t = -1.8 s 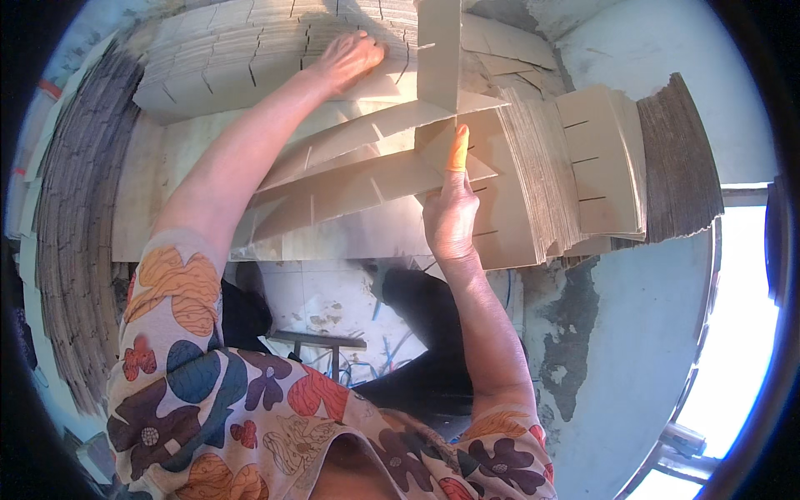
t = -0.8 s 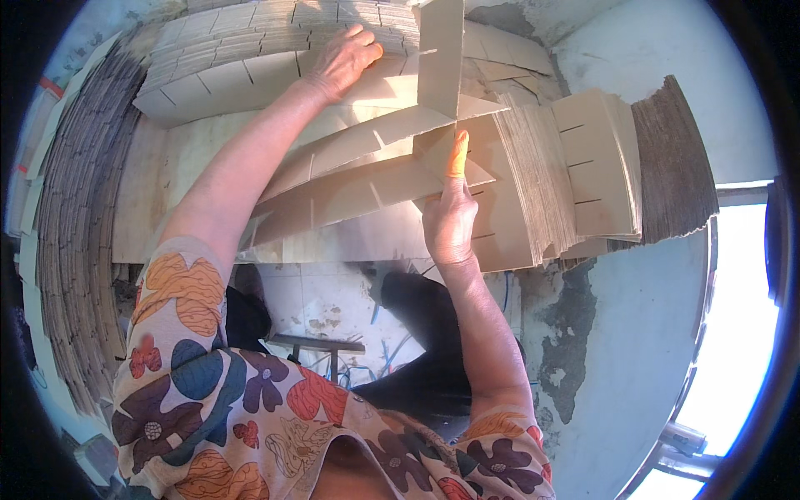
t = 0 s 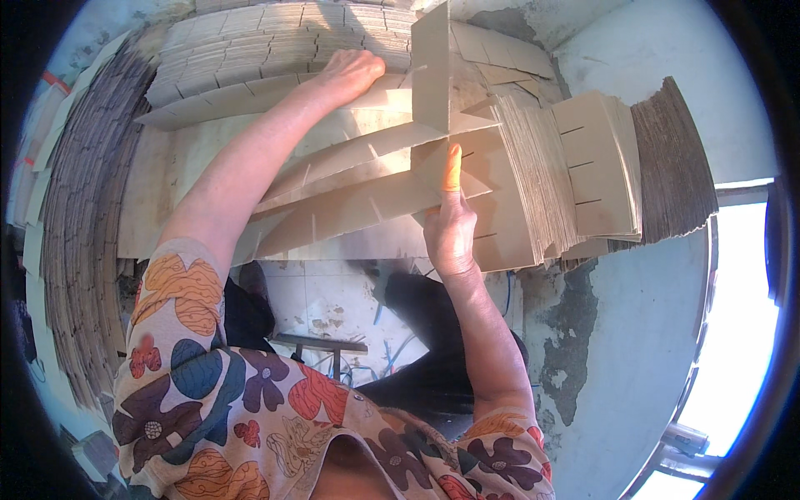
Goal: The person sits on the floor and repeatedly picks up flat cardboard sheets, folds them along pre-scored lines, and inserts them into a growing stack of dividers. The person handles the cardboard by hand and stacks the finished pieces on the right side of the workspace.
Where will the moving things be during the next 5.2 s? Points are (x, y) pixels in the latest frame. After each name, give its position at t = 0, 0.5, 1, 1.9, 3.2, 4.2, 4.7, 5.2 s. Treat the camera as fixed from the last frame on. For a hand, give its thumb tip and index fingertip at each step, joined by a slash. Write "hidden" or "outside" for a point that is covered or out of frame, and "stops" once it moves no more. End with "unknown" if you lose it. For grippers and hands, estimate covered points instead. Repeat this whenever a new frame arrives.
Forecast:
cardboard divider grid: (372, 175) (364, 186) (305, 180) (310, 177) (261, 197) (260, 202) (257, 195) (257, 195)
long slotted cardboard strip: (275, 95) (280, 119) (280, 134) (290, 133) (238, 156) stops
short slotted cardboard sheet: hidden hidden hidden (488, 175) (477, 181) (505, 180) (408, 174) (410, 173)
left hand: (368, 73)/(366, 79) (382, 85)/(381, 90) (362, 138)/(354, 119) (230, 147)/(232, 122) (316, 234)/(303, 206) (336, 233)/(325, 205) (342, 223)/(341, 213) (343, 223)/(342, 215)
right hand: (433, 205)/(459, 149) (449, 225)/(463, 165) (448, 225)/(440, 177) (507, 221)/(523, 210) (508, 205)/(503, 205) (559, 209)/(563, 193) (455, 192)/(462, 159) (455, 183)/(460, 149)

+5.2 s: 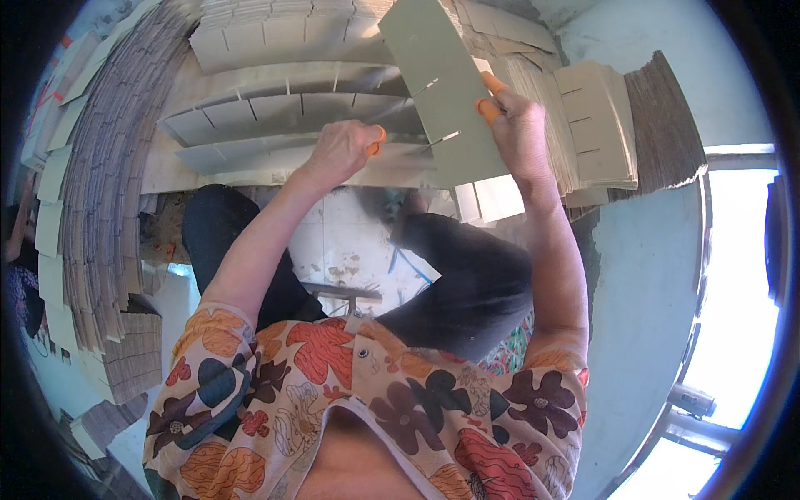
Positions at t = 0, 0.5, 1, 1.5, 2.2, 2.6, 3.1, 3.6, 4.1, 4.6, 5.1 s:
short slotted cardboard sheet: (444, 94) (419, 105) (414, 95) (410, 98) (409, 109) (410, 117) (406, 119) stops
short slotted cardboard sheet: hidden (479, 111) (479, 111) (479, 111) (479, 111) (479, 111) (479, 111) (486, 136) (459, 97) (381, 96) (368, 104)
left hand: (378, 147)/(377, 140) (362, 72)/(361, 60) (343, 67)/(337, 66) (348, 67)/(344, 60) (350, 100)/(347, 98) (381, 146)/(373, 136) (383, 149)/(374, 140) (369, 150)/(357, 128) (329, 157)/(321, 140) (330, 154)/(326, 144) (331, 150)/(330, 142)
right hand: (479, 105)/(483, 80) (449, 126)/(445, 106) (443, 125)/(446, 119) (432, 113)/(431, 102) (442, 151)/(437, 112) (440, 150)/(434, 114) (435, 169)/(430, 149) (512, 157)/(528, 147) (502, 115)/(516, 75) (411, 102)/(413, 66) (391, 111)/(388, 86)

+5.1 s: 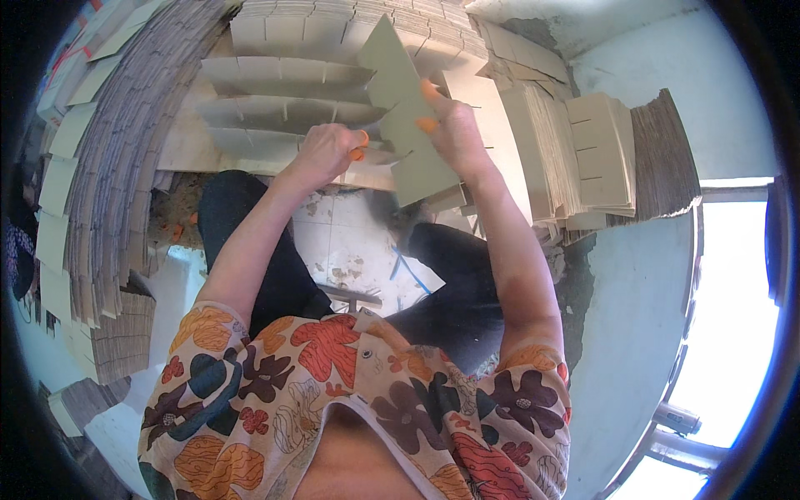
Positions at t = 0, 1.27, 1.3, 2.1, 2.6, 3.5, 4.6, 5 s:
cardboard divider grid: (319, 116) (340, 122) (340, 121) (344, 123) (322, 121) (317, 119) (344, 126) (338, 126)
short slotted cardboard sheet: (402, 112) (388, 125) (388, 125) (394, 128) stops
short slotted cardboard sheet: (485, 125) (485, 125) (485, 125) (511, 152) (490, 113) (360, 107) (348, 127) (348, 127)
short slotted cardboard sheet: hidden hidden hidden hidden hidden (495, 128) (499, 126) (539, 94)
left hand: (359, 152)/(359, 143) (358, 154)/(355, 145) (357, 156)/(354, 146) (349, 160)/(338, 140) (318, 154)/(314, 140) (322, 150)/(318, 142) (323, 154)/(312, 133) (303, 154)/(295, 133)
right hand: (422, 122)/(421, 98) (401, 179)/(398, 159) (406, 178)/(401, 159) (533, 164)/(531, 169) (529, 123)/(540, 100) (388, 103)/(391, 72) (516, 163)/(541, 145) (569, 134)/(568, 120)

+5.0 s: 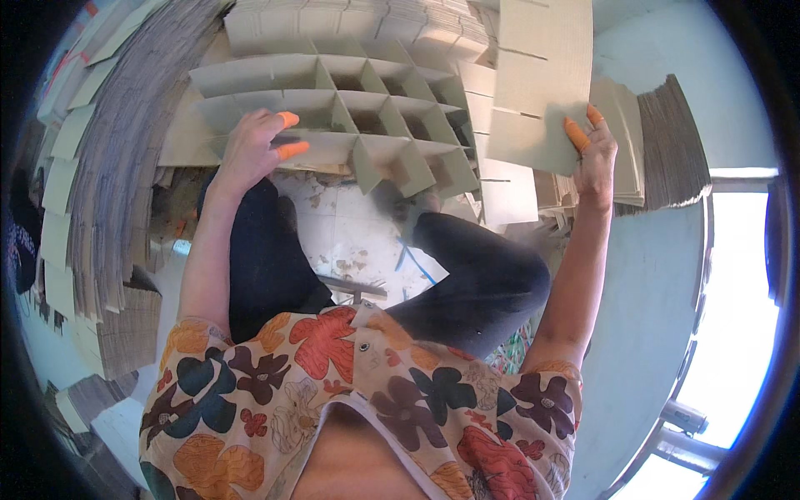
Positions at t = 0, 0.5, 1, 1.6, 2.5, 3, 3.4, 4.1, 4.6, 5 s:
cardboard divider grid: (335, 115) (300, 111) (301, 111) (316, 109) (342, 112) (343, 113) (332, 110) (289, 109) (312, 114) (318, 108)
short slotted cardboard sheet: (540, 77) (311, 84) (296, 83) (295, 88) (291, 115) (291, 115) (291, 115) hidden hidden hidden
short slotted cardboard sheet: hidden (494, 136) (494, 136) (494, 136) (494, 136) (524, 140) (496, 115) (303, 87) (243, 97) (236, 91)
left hand: (300, 144)/(292, 123) (278, 141)/(275, 133) (280, 136)/(277, 130) (282, 136)/(278, 133) (279, 139)/(279, 128) (277, 138)/(276, 128) (276, 141)/(272, 120) (238, 142)/(232, 128) (238, 137)/(234, 134) (244, 138)/(239, 132)
right hand: (573, 119)/(572, 105) (355, 98)/(357, 69) (334, 93)/(337, 47) (330, 104)/(330, 75) (501, 131)/(534, 114) (540, 150)/(538, 152) (534, 122)/(524, 126) (359, 72)/(374, 27) (267, 77)/(268, 59) (259, 82)/(262, 68)

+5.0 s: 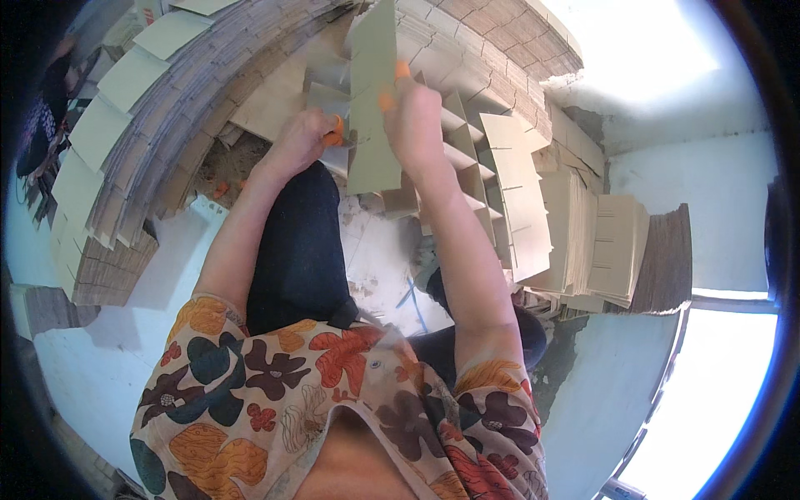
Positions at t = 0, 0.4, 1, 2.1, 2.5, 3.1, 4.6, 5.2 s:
cardboard divider grid: (412, 144) (412, 142) (405, 142) (456, 164) (445, 168) outside hidden hidden
short slotted cardboard sheet: (372, 100) (355, 107) (348, 116) hidden hidden hidden hidden hidden
short slotted cardboard sheet: (519, 194) (519, 194) (519, 194) (604, 236) (593, 232) (615, 222) (581, 138) (575, 148)
long slotted cardboard strip: hidden hidden hidden hidden hidden hidden (440, 84) (458, 85)
left hand: (334, 139)/(332, 131) (335, 142)/(334, 133) (344, 147)/(359, 115) (398, 103)/(419, 84) (367, 118)/(377, 106) (326, 27)/outside (506, 117)/(512, 104) (502, 122)/(509, 123)
right hand: (386, 100)/(395, 89) (364, 120)/(369, 116) (422, 136)/(436, 123) (603, 253)/(613, 258) (595, 254)/(606, 257) (598, 257)/(602, 260) (559, 182)/(585, 173) (558, 183)/(585, 172)

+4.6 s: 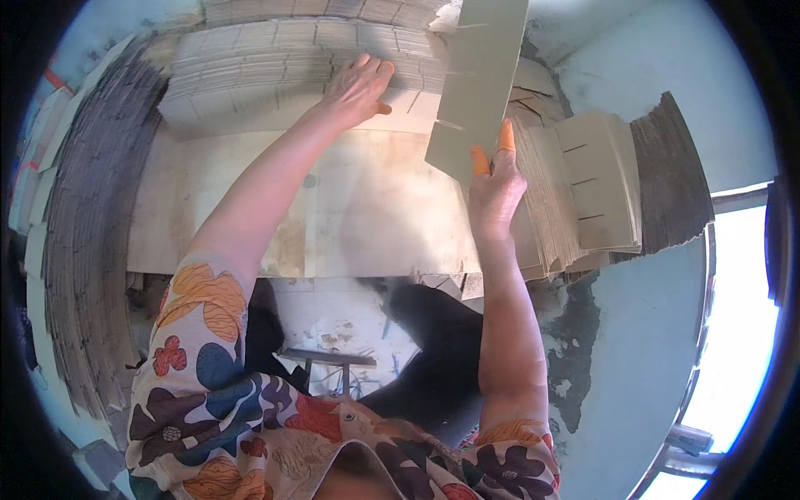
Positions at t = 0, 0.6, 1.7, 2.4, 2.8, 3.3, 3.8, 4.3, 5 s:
short slotted cardboard sheet: (475, 81) (470, 101) (466, 109) (469, 108) (462, 105) (461, 102) (459, 103) (456, 106) (450, 114)
long slotted cardboard strip: (281, 110) (303, 98) (316, 158) (365, 182) (372, 195) (368, 195) (368, 198) (367, 195) (361, 204)
long slotted cardboard strip: hidden hidden (299, 102) (299, 102) (301, 101) (296, 101) (296, 115) (299, 119) (311, 138)
left hand: (383, 98)/(380, 78) (380, 107)/(389, 104) (422, 144)/(426, 142) (392, 90)/(397, 69) (380, 90)/(387, 84) (384, 87)/(387, 82) (387, 94)/(393, 94) (394, 100)/(399, 99) (400, 113)/(401, 114)
right hand: (480, 153)/(511, 122) (477, 155)/(509, 122) (475, 176)/(489, 146) (467, 183)/(479, 161) (466, 187)/(477, 161) (464, 183)/(476, 157) (468, 187)/(476, 150) (466, 188)/(474, 165) (458, 194)/(467, 175)

